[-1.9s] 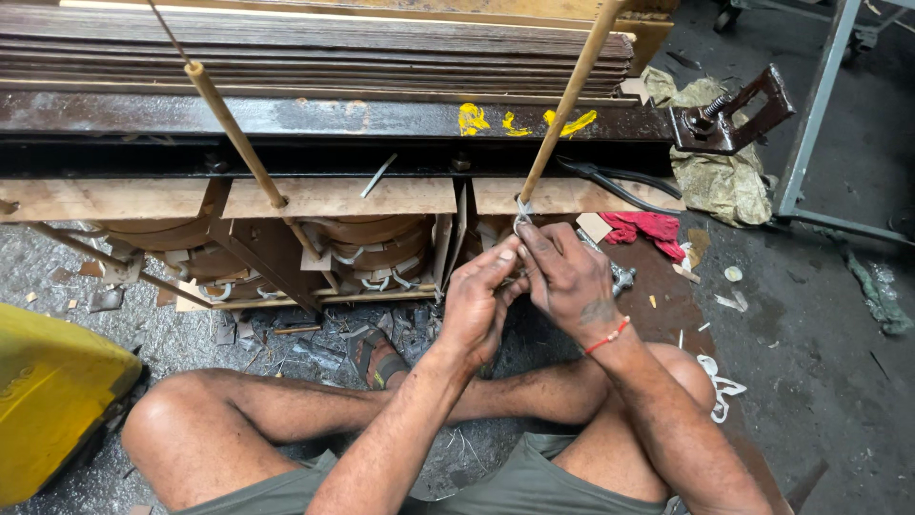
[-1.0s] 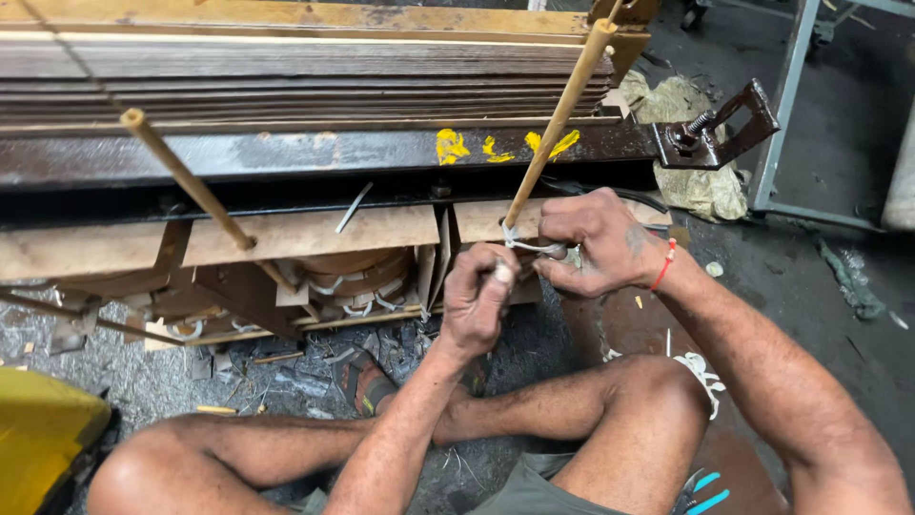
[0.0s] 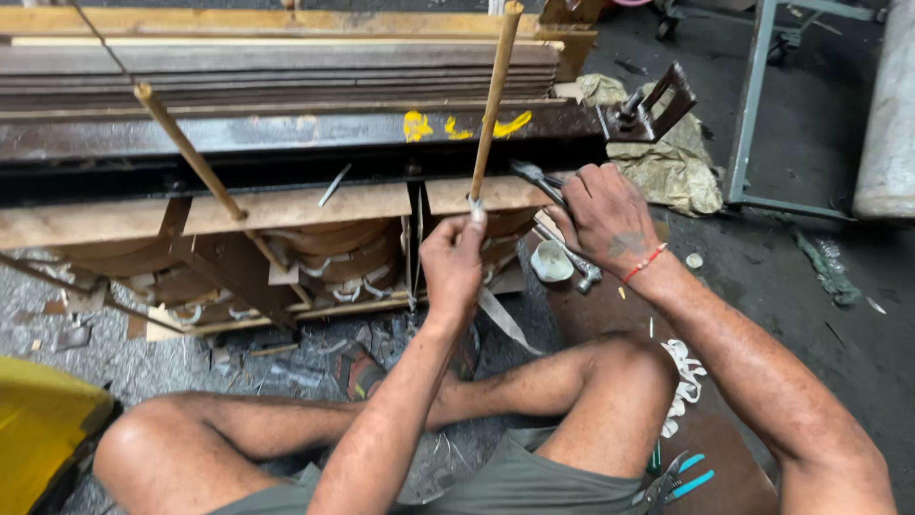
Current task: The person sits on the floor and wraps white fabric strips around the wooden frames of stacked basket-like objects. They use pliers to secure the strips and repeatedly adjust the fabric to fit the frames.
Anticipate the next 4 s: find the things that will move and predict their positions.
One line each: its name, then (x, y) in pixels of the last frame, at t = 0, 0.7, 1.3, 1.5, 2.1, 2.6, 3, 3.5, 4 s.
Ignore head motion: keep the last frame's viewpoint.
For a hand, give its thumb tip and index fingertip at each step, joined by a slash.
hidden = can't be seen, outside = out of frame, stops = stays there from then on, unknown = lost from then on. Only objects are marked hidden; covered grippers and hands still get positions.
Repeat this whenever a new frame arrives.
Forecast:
black-handled cutting pliers: (540, 182) (524, 247) (512, 233) (509, 235) (560, 219) (540, 183) stops
long white fabric strip: (497, 312) (502, 329) (495, 326) (499, 327) (476, 345) (461, 338) (421, 331) (432, 344) (516, 326)
left hand: (480, 219)/(484, 228) (477, 230)/(481, 233) (477, 229)/(488, 242) (477, 229)/(490, 242) (457, 283)/(467, 287) (460, 341)/(457, 326) (401, 353)/(392, 331) (413, 344)/(412, 334) (394, 290)/(395, 310)
right hand: (549, 214)/(570, 195) (538, 272)/(548, 265) (527, 260)/(545, 250) (518, 263)/(550, 232) (574, 251)/(572, 260) (469, 323)/(465, 274) (438, 342)/(434, 330) (432, 347)/(430, 329) (427, 306)/(426, 294)

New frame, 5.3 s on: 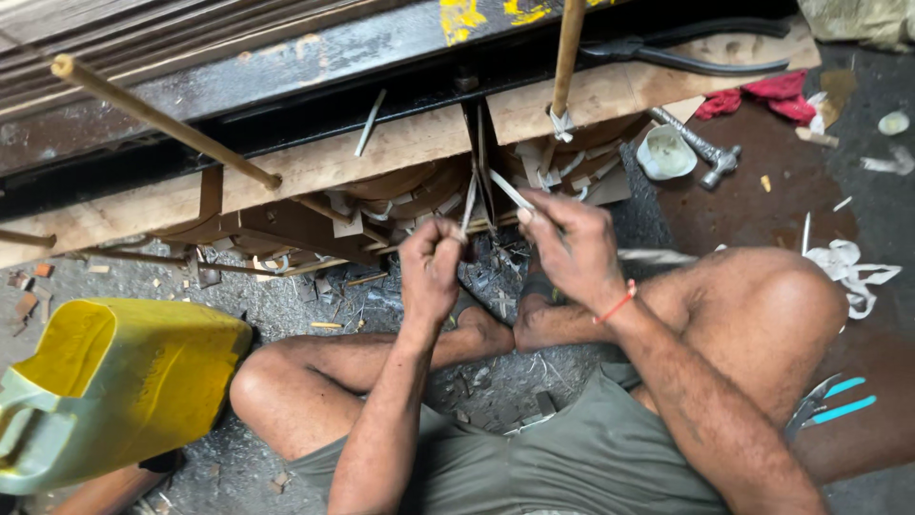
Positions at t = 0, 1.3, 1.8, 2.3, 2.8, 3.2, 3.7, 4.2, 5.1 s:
long white fabric strip: (509, 192) (499, 181) (493, 178) (487, 175) (489, 181) (488, 178) (494, 177) (494, 213) (522, 202)
left hand: (453, 233)/(461, 240) (497, 202)/(505, 202) (489, 207)/(477, 181) (453, 195)/(451, 175) (467, 191)/(468, 205) (467, 190)/(482, 208) (487, 189)/(503, 176) (482, 194)/(495, 187) (491, 207)/(498, 198)
right hand: (528, 215)/(522, 193) (511, 197)/(505, 186) (509, 187)/(512, 174) (540, 152)/(551, 150) (552, 200)/(522, 193) (518, 215)/(503, 201) (493, 221)/(505, 207) (503, 228)/(500, 202) (508, 203)/(501, 189)

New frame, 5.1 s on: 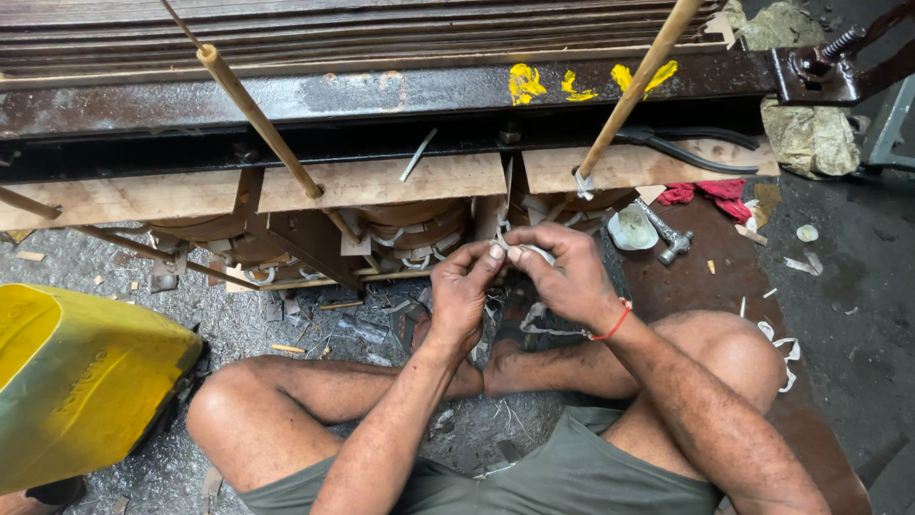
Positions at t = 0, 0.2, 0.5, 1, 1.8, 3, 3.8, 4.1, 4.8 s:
black-handled cutting pliers: (676, 146) (676, 146) (676, 146) (676, 146) (655, 150) (547, 263) (540, 254) (540, 253) (468, 367)
long white fabric strip: (526, 252) (500, 226) (514, 258) (517, 234) (521, 339) (521, 333) (513, 339) (516, 339) (483, 346)
left hand: (495, 252)/(500, 244) (454, 245)/(459, 240) (501, 267)/(503, 257) (480, 257)/(480, 248) (516, 214)/(488, 216) (500, 234)/(504, 229) (497, 245)/(495, 235) (497, 245)/(494, 235) (473, 359)/(483, 344)
right hand: (517, 250)/(511, 237) (551, 220)/(546, 209) (527, 269)/(510, 264) (555, 251)/(544, 254) (670, 188)/(698, 158) (555, 286)/(558, 295) (540, 279)/(559, 270) (534, 279)/(567, 257) (490, 402)/(494, 365)

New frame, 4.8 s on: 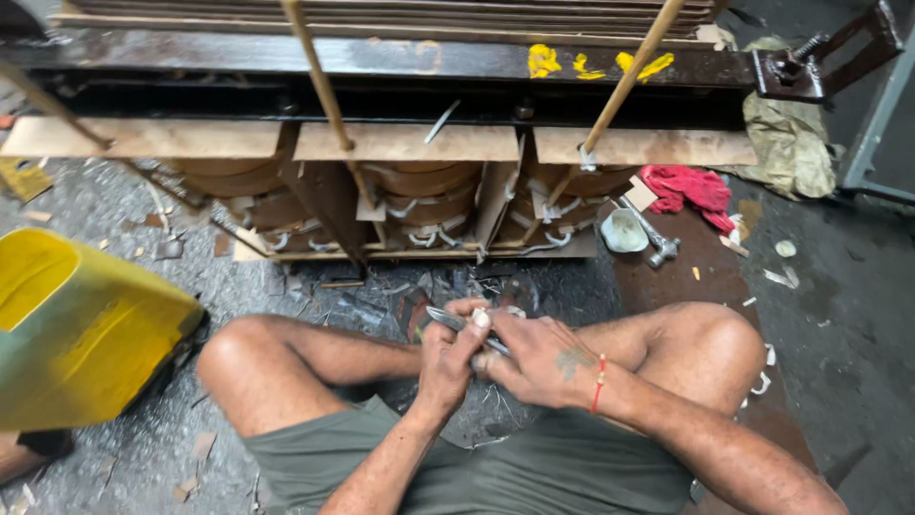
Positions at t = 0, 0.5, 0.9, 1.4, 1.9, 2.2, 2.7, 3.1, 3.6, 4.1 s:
black-handled cutting pliers: (469, 329) (439, 391) (491, 402) (471, 440) (431, 434) (423, 453) (346, 403) (365, 407) outside (500, 472)
long white fabric strip: (483, 313) (500, 374) (526, 369) (470, 369) (448, 355) (485, 366) (450, 383) (454, 397) (534, 398) (473, 411)
short thin white stick: (442, 120) (433, 146) (466, 274) hidden hidden hidden (751, 427) hidden hidden hidden
left hand: (474, 324)/(483, 313) (443, 384)/(445, 391) (500, 395)/(499, 396) (483, 433)/(477, 436) (450, 420)/(449, 426) (436, 447)/(441, 439) (349, 392)/(343, 390) (372, 386)/(369, 375) outside outside
right hand: (488, 362)/(493, 330) (464, 160)/(451, 138) (481, 164)/(475, 141) (470, 313)/(462, 306) (461, 310)/(451, 299) (589, 326)/(585, 327) (754, 435)/(751, 431) (791, 359)/(836, 346) outside/(434, 485) (469, 511)/(447, 475)

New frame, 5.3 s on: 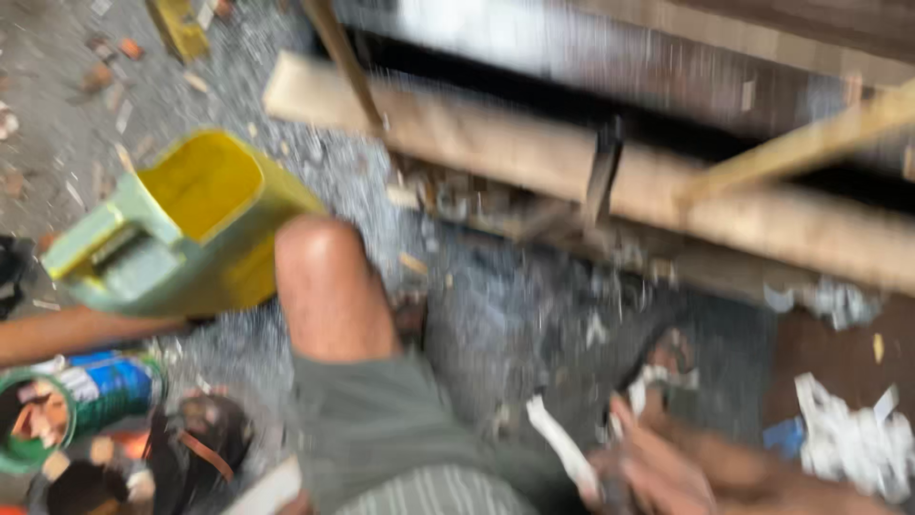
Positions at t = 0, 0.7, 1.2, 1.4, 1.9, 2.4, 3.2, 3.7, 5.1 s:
black-handled cutting pliers: (618, 484) (504, 390) (768, 180) hidden hidden hidden hidden hidden hidden
long white fabric strip: (562, 443) (456, 413) (512, 378) (541, 383) (499, 351) (515, 338) (521, 256) (539, 272) (515, 253)
left hand: (392, 447)/(395, 435) (427, 396)/(443, 387) (503, 433)/(518, 427) (513, 379)/(516, 382) (503, 271)/(498, 272) (533, 269)/(529, 254) (489, 244)/(491, 245) (498, 241)/(499, 242) (515, 261)/(510, 271)
right hand: (594, 443)/(588, 424) (490, 429)/(491, 400) (783, 224)/(808, 204) (562, 398)/(571, 325) (509, 294)/(508, 285) (529, 240)/(532, 220) (538, 246)/(554, 252) (558, 279)/(548, 282) (522, 252)/(525, 232)

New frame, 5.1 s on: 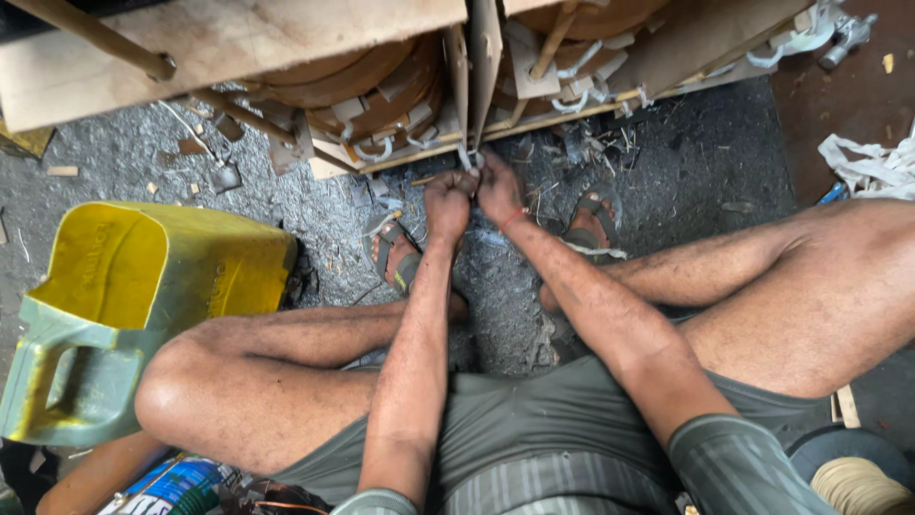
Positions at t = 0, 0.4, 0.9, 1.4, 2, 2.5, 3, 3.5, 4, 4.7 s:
long white fabric strip: (470, 160) (473, 165) (473, 164) (475, 162) (524, 238) (522, 243) (519, 243) (488, 234) (503, 229) (495, 222)
left hand: (475, 168)/(475, 181) (477, 183)/(476, 190) (482, 182)/(474, 192) (485, 172)/(481, 183) (491, 179)/(485, 168) (489, 184)/(485, 171) (488, 181)/(477, 179) (483, 159)/(487, 166) (482, 165)/(484, 163) (471, 172)/(457, 164)
right hand: (476, 155)/(468, 132) (472, 168)/(477, 124) (468, 168)/(471, 121) (484, 210)/(482, 206) (461, 138)/(476, 138) (459, 144)/(474, 146) (464, 148)/(469, 141) (484, 180)/(477, 169) (467, 147)/(477, 125) (495, 139)/(484, 139)

